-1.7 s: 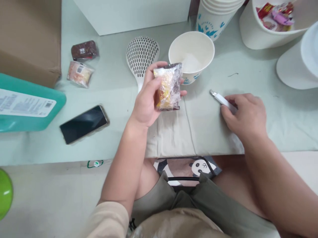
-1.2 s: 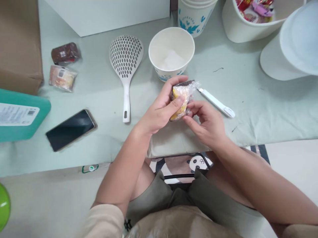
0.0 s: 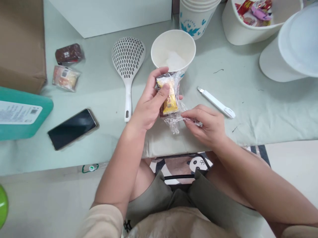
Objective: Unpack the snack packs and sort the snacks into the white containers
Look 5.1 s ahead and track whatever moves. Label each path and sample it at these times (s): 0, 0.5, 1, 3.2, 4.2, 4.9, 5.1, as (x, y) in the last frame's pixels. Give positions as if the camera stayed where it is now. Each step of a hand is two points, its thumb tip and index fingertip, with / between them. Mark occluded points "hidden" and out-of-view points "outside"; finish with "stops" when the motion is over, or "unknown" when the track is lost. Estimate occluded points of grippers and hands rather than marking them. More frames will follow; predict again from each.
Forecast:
clear plastic wrap: (171, 104) (168, 105) (176, 132) (192, 99) (188, 114) (177, 116) (175, 113)
brown cocoa snack packet: (166, 95) (158, 92) (179, 113) (195, 105) (208, 103) (197, 105) (185, 108)
yellow snack packet: (169, 96) (165, 94) (180, 117) (188, 100) (201, 104) (190, 111) (189, 110)
left hand: (170, 78)/(168, 69) (161, 73)/(160, 68) (194, 101)/(192, 103) (195, 104)/(196, 93) (181, 103)/(168, 107) (181, 94)/(165, 101) (169, 85)/(158, 96)
right hand: (185, 118)/(179, 119) (187, 126)/(181, 123) (191, 116)/(190, 111) (195, 105)/(189, 103) (208, 94)/(195, 103) (188, 106)/(189, 100) (190, 107)/(189, 99)

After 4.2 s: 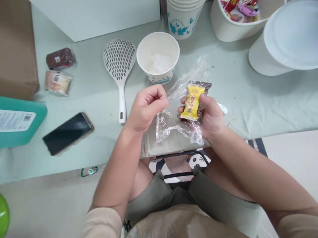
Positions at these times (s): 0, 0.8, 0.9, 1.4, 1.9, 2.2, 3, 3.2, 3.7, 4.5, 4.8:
clear plastic wrap: (180, 112) (169, 115) (167, 112) (169, 115) (172, 118) (170, 120) (167, 112) (165, 114) (162, 116) (161, 115) (164, 113)
brown cocoa snack packet: (199, 100) (189, 104) (178, 107) (180, 110) (181, 110) (178, 113) (173, 113) (170, 112) (168, 111) stops
yellow snack packet: (193, 102) (183, 109) (182, 109) (187, 113) (191, 109) (187, 112) (183, 116) (181, 115) stops
left hand: (170, 102)/(159, 107) (169, 93)/(155, 101) (157, 85)/(147, 96) (158, 85)/(153, 92) (168, 91)/(167, 97) (166, 95)/(164, 102) (146, 101)/(141, 108) (140, 104)/(136, 109) (141, 106)/(135, 110) (140, 98)/(142, 95) (139, 96)/(138, 90)
right hand: (197, 92)/(186, 101) (178, 105)/(180, 99) (181, 106)/(180, 97) (187, 99)/(179, 94) (178, 112)/(185, 85) (182, 110)/(180, 94) (192, 98)/(189, 91) (197, 95)/(196, 89) (199, 94)/(197, 86) (181, 96)/(178, 91) (182, 112)/(177, 107)

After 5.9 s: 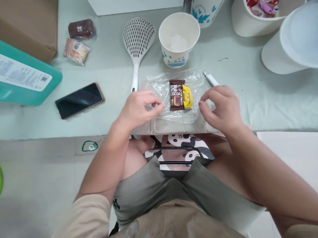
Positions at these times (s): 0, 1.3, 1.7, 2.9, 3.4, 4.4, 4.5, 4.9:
clear plastic wrap: (174, 98) (174, 98) (179, 97) (165, 107) (165, 107) (171, 106) (169, 103) (147, 84)
brown cocoa snack packet: (176, 95) (191, 87) (214, 80) (276, 6) stops
yellow snack packet: (187, 97) (198, 87) (211, 100) (259, 11) stops
left hand: (162, 106)/(161, 110) (162, 102)/(167, 100) (162, 102)/(168, 100) outside (171, 40)/(179, 59) (153, 80)/(142, 84) (147, 76)/(139, 82) (117, 55)/(116, 54)
right hand: (199, 103)/(198, 105) (186, 94)/(190, 69) (210, 82)/(222, 61) (257, 43)/(245, 41) (212, 53)/(211, 52) (197, 70)/(199, 61) (199, 66)/(199, 62) (203, 73)/(168, 79)

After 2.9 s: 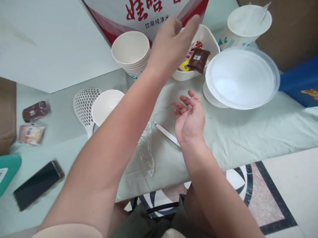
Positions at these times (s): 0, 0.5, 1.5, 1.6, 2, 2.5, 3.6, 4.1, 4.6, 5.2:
clear plastic wrap: (146, 149) (146, 149) (146, 151) (143, 149) (114, 141) (131, 137) (142, 143) (141, 138) (142, 131) (141, 131)
left hand: (194, 15)/(184, 45) (91, 147)/(114, 147) (85, 186)/(85, 178) (74, 189)/(81, 178) (41, 177)/(34, 184) (51, 168)/(81, 157) (79, 169)/(82, 169) (96, 161)/(96, 160) (97, 161)/(89, 149) (74, 175)/(94, 149)
right hand: (192, 99)/(186, 90) (150, 123)/(151, 118) (140, 142)/(140, 133) (138, 144)/(140, 134) (122, 182)/(111, 163) (116, 164)/(124, 155) (129, 167)/(135, 163) (132, 153)/(136, 151) (140, 144)/(144, 128) (133, 150)/(142, 128)

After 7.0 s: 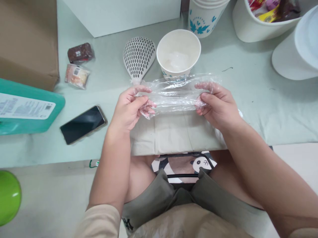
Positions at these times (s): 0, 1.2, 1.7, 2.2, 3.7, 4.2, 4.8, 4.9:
clear plastic wrap: (174, 95) (171, 99) (164, 109) (178, 109) (184, 116) (183, 117) (186, 107) (187, 108)
left hand: (151, 98)/(149, 91) (149, 99)/(143, 89) (148, 97)/(143, 86) (164, 112)/(164, 96) (185, 109)/(186, 118) (185, 127)/(184, 124) (184, 126)/(193, 113) (186, 128)/(196, 108)
right hand: (195, 94)/(194, 88) (191, 102)/(198, 100) (187, 123)/(177, 127) (197, 119)/(182, 131) (185, 130)/(180, 133) (187, 133)/(177, 135) (185, 129)/(167, 113) unknown

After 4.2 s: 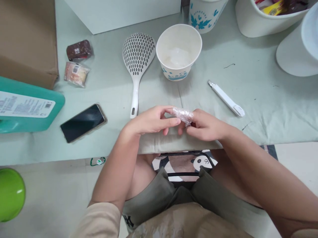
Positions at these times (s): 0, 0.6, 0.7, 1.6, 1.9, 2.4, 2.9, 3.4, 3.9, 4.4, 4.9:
clear plastic wrap: (183, 115) (186, 104) (188, 106) (182, 110) (173, 101) (175, 104) (177, 106) (178, 103) (181, 101) (193, 89) (197, 96)
left hand: (185, 125)/(185, 122) (184, 124)/(194, 111) (186, 126)/(196, 105) (187, 111)/(186, 104) (181, 103)/(176, 101) (183, 106)/(180, 105) (186, 110)/(182, 104) (189, 105)/(179, 101) (188, 105)/(179, 103) (199, 93)/(190, 92) (208, 95)/(195, 98)
right hand: (187, 131)/(177, 133) (185, 127)/(167, 111) unknown

